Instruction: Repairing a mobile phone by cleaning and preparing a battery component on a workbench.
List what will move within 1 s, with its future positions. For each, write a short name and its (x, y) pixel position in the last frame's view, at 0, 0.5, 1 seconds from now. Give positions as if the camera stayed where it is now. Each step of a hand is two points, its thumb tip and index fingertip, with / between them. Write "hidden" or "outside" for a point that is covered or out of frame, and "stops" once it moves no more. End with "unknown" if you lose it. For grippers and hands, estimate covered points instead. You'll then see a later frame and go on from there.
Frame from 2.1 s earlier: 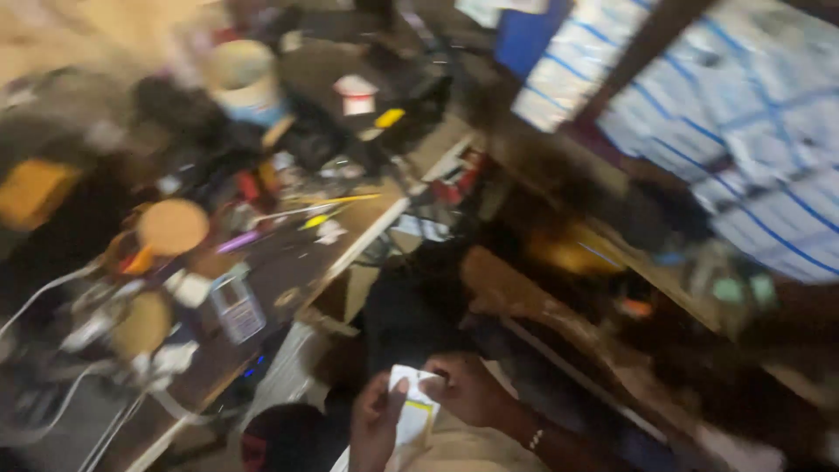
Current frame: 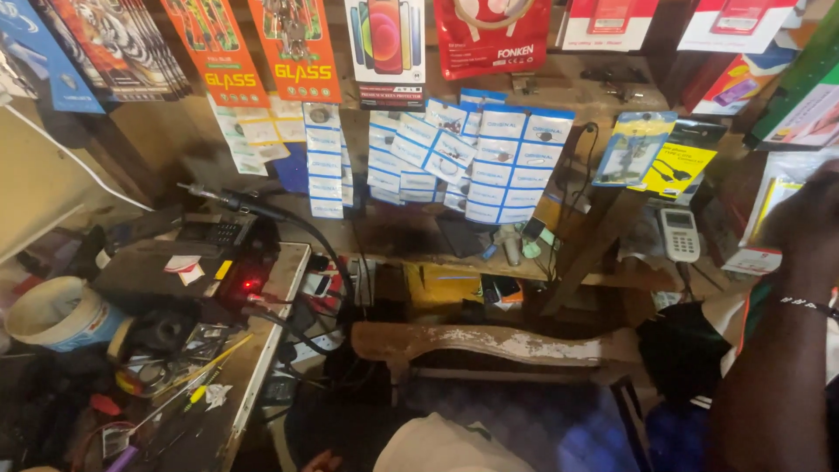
white plastic packet with yellow border: (784, 197) (787, 194) (746, 186)
right hand: (817, 198)/(824, 183) (806, 192)/(822, 176) (775, 197)/(773, 207)

